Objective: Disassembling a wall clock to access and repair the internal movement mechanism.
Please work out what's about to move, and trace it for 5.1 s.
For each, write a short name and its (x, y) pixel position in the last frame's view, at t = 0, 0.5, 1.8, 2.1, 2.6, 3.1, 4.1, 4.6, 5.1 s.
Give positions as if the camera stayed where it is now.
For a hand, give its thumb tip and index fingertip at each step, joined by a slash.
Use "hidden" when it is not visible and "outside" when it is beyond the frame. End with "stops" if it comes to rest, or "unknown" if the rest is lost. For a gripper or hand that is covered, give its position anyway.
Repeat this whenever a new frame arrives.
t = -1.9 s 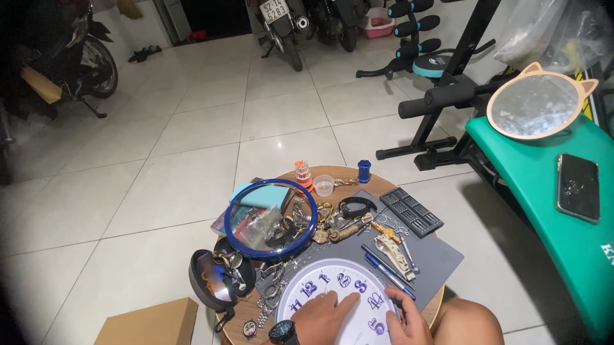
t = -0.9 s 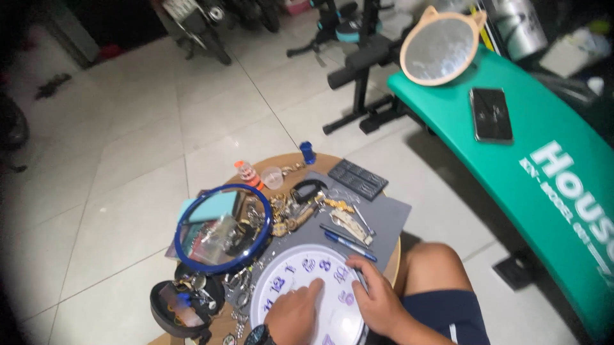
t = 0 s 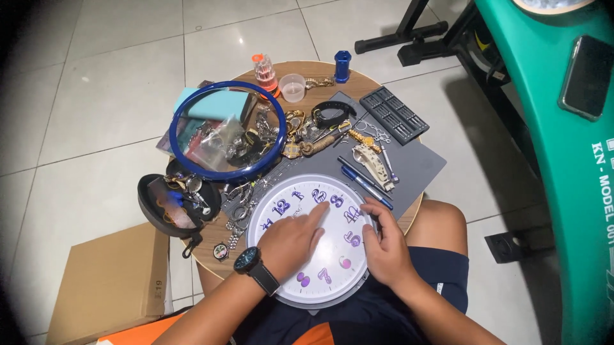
left hand: (316, 233)/(327, 203) (310, 235)/(326, 218) (310, 235)/(327, 216) (299, 237)/(326, 217) (305, 235)/(328, 212) (309, 238)/(331, 215) (305, 237)/(322, 213) (305, 234)/(323, 213) (311, 233)/(326, 212)
right hand: (368, 225)/(362, 209) (367, 225)/(361, 208) (365, 226)/(360, 209) (366, 227)/(360, 210) (365, 226)/(360, 209) (365, 227)/(360, 210) (365, 227)/(360, 210) (365, 227)/(360, 211) (348, 228)/(346, 208)

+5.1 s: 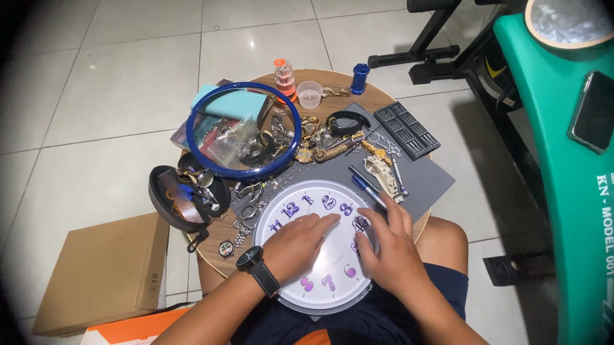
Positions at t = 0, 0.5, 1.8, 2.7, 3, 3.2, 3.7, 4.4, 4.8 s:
white wall clock dial in grey case: (319, 246) (319, 246) (315, 242) (307, 155) (309, 151) (308, 146) (308, 148) (311, 151) (312, 152)
left hand: (322, 238)/(339, 218) (305, 242)/(316, 216) (261, 245)/(245, 216) (273, 153)/(253, 146) (281, 111)/(271, 106) (281, 113)/(277, 103) (267, 117)/(275, 98) (269, 115)/(268, 103) (270, 116)/(270, 107)
right hand: (359, 236)/(359, 216) (316, 242)/(322, 240) (316, 238)/(312, 234) (310, 148)/(304, 141) (311, 140)/(305, 133) (311, 140)/(305, 130) (315, 145)/(309, 136) stops

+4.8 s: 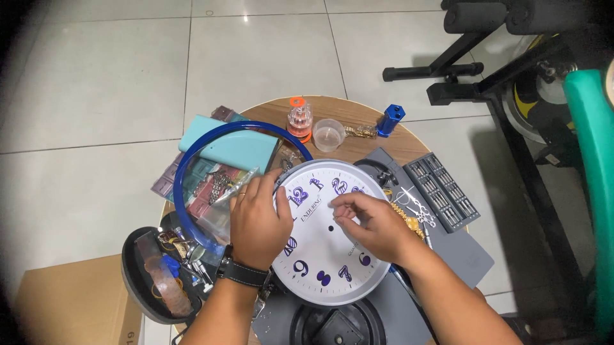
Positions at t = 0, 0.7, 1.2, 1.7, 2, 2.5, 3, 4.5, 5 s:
right hand: (340, 224)/(331, 207) (341, 222)/(330, 211) (341, 219)/(332, 210) (341, 221)/(330, 212) (341, 220)/(330, 211) (340, 223)/(329, 218) (341, 223)/(329, 218) (391, 205)/(381, 191) (377, 210)/(366, 207)

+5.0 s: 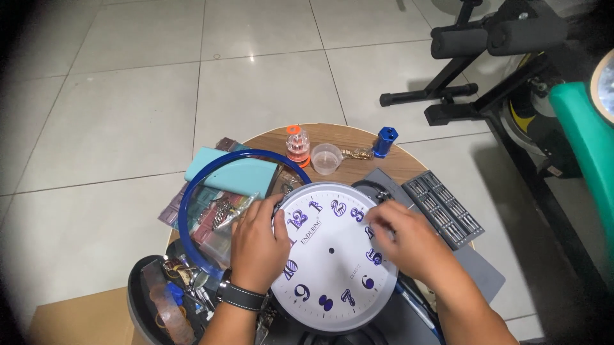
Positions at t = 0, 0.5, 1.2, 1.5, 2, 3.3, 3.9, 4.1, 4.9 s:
white wall clock dial in grey case: (331, 255) (330, 254) (329, 246) (338, 247) (329, 218) (315, 224) stops
round black clock back plate: (343, 338) (343, 338) (343, 338) (343, 338) (343, 338) outside (398, 262) (407, 255) (407, 255)
left hand: (279, 213)/(282, 199) (278, 213)/(280, 197) (271, 213)/(269, 184) (258, 207)/(263, 187) (221, 204)/(280, 184) (243, 257)/(269, 204) (244, 257)/(269, 205) (240, 261)/(260, 203) (243, 260)/(262, 204)
right hand: (376, 230)/(365, 227) (343, 240)/(331, 237) (368, 212)/(378, 192) (392, 200)/(382, 184) (405, 195)/(396, 171) outside (405, 254)/(403, 247) (405, 285)/(400, 270) outside

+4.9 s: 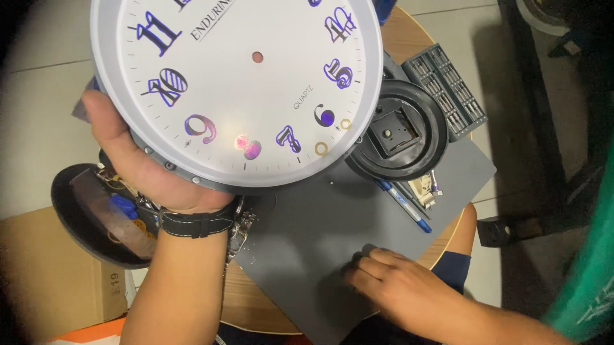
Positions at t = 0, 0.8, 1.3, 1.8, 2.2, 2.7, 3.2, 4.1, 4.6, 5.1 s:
white wall clock dial in grey case: (249, 63) (253, 64) (254, 70) (252, 70) (251, 70) (266, 77) outside outside outside outside
small brass ring: (321, 149) (321, 149) (321, 149) (321, 149) (321, 149) (321, 149) (321, 149) (321, 149) (321, 149) (293, 142)
small brass nut: (345, 124) (345, 124) (345, 124) (345, 124) (345, 124) (345, 124) (312, 106) (286, 122) (286, 122) (274, 126)
left hand: (92, 98)/(149, 17) (106, 108)/(159, 35) (118, 117)/(162, 48) (125, 115)/(154, 49) (122, 115)/(152, 50) (157, 123)/(171, 72) (54, 20)/outside (81, 42)/outside (71, 41)/outside (66, 34)/outside
right hand: (361, 292)/(349, 279) (352, 229)/(350, 230) (374, 175)/(360, 147) (371, 162)/(361, 135) (364, 161)/(361, 134) (398, 144)/(393, 124) (323, 159)/(319, 97) (296, 165)/(282, 102) (296, 160)/(271, 98) (290, 158)/(270, 133)

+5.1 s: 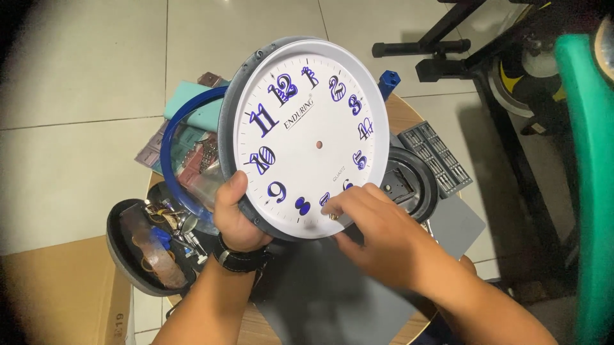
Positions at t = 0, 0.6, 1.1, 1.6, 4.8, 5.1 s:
white wall clock dial in grey case: (312, 143) (313, 145) (315, 148) (305, 137) (292, 307) (296, 308)
round black clock back plate: (405, 182) (405, 182) (405, 182) (405, 182) (426, 163) (435, 158)
small brass ring: (334, 216) (332, 219) (333, 222) (371, 243) (368, 262) (368, 262)
small brass nut: (335, 217) (332, 220) (333, 224) (372, 243) hidden hidden
left hand: (240, 177)/(268, 132) (252, 172)/(276, 127) (257, 173)/(282, 127) (232, 171)/(256, 125) (233, 316)/(222, 299) (238, 332)/(218, 289)
right hand: (341, 234)/(330, 219) (340, 219)/(336, 218) (340, 227)/(341, 222) (381, 246)/(393, 249) (444, 205)/(440, 194) (382, 210)/(393, 180)

